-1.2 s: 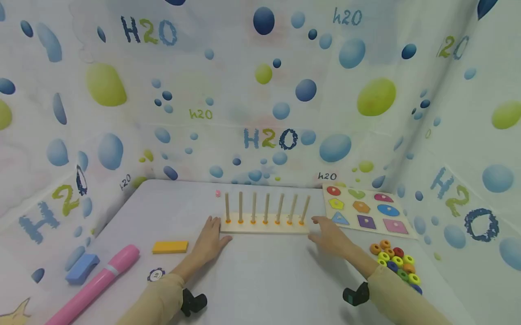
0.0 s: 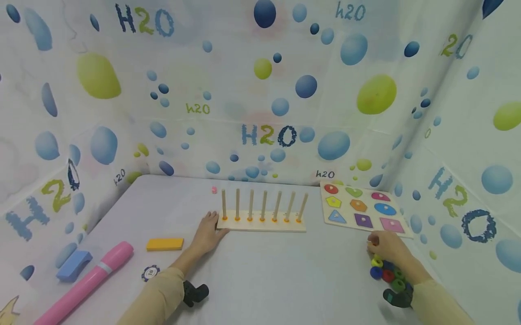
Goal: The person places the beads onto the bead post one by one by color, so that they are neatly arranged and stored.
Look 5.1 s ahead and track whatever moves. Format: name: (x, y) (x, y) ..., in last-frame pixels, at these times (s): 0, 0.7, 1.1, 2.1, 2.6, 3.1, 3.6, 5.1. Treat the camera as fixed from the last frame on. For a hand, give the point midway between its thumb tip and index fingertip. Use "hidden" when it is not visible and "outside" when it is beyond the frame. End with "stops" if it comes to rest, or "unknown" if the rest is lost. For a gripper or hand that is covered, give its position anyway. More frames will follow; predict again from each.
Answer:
orange ring bead: (370, 246) (346, 214) (296, 179) (225, 189) (224, 217) stops
right hand: (361, 245) (337, 211) (288, 180) (215, 185) (216, 185) (268, 176) (327, 186) (371, 232)

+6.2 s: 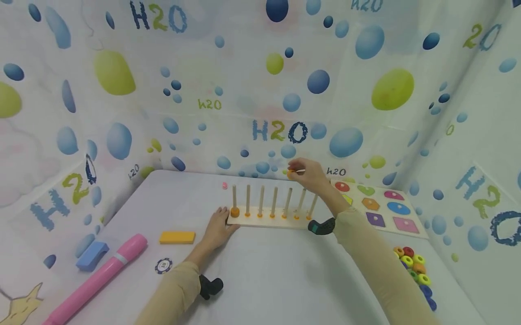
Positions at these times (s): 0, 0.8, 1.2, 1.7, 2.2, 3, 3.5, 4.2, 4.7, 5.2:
orange ring bead: (291, 173) (235, 182) (234, 187) (234, 208) stops
orange ring bead: (399, 252) (399, 252) (399, 252) (399, 252) hidden hidden hidden (396, 244) (357, 206) (303, 177)
right hand: (282, 169) (225, 180) (223, 182) (252, 175) (311, 178) (376, 230) (388, 245) (387, 244) (350, 203) (297, 174)

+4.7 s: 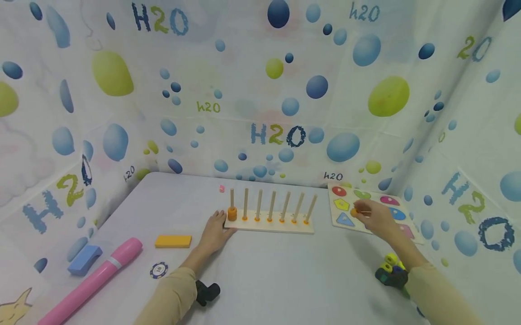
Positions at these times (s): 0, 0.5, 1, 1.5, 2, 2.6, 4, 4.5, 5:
orange ring bead: (355, 212) (302, 182) (254, 183) (232, 186) (233, 206) stops
right hand: (347, 209) (296, 179) (247, 179) (225, 183) (224, 186) (256, 180) (392, 241) (410, 257) (412, 264)

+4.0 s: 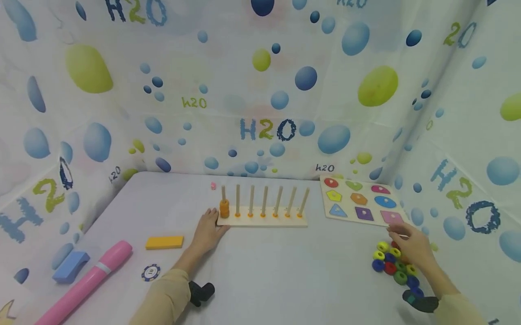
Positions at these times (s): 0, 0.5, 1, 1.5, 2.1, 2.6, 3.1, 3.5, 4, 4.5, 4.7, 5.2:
orange ring bead: (405, 260) (405, 260) (405, 260) (405, 257) (354, 207) (297, 182) (246, 183) (224, 184) (224, 198) stops
right hand: (383, 230) (400, 245) (402, 251) (401, 251) (347, 203) (292, 180) (239, 181) (218, 181) (219, 181) (249, 179) (261, 183) (309, 203)

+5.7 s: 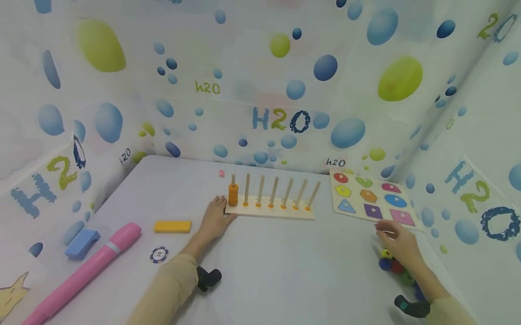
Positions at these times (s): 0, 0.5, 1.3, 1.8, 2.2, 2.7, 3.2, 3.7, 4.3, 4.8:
yellow ring bead: (390, 246) (389, 246) (369, 222) (327, 185) (284, 175) (251, 174) (249, 178) (246, 204) stops
right hand: (369, 227) (381, 242) (359, 220) (317, 184) (274, 174) (240, 173) (237, 174) (243, 172) (286, 177) (328, 193)

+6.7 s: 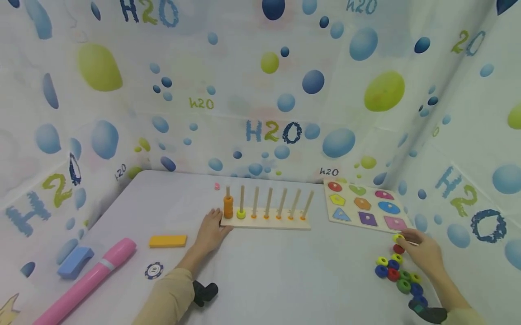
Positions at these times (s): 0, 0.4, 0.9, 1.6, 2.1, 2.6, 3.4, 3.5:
yellow ring bead: (399, 238) (361, 215) (316, 193) (265, 184) (244, 183) (241, 209) stops
right hand: (392, 235) (354, 211) (311, 191) (259, 181) (236, 182) (237, 180) (283, 181) (293, 181)

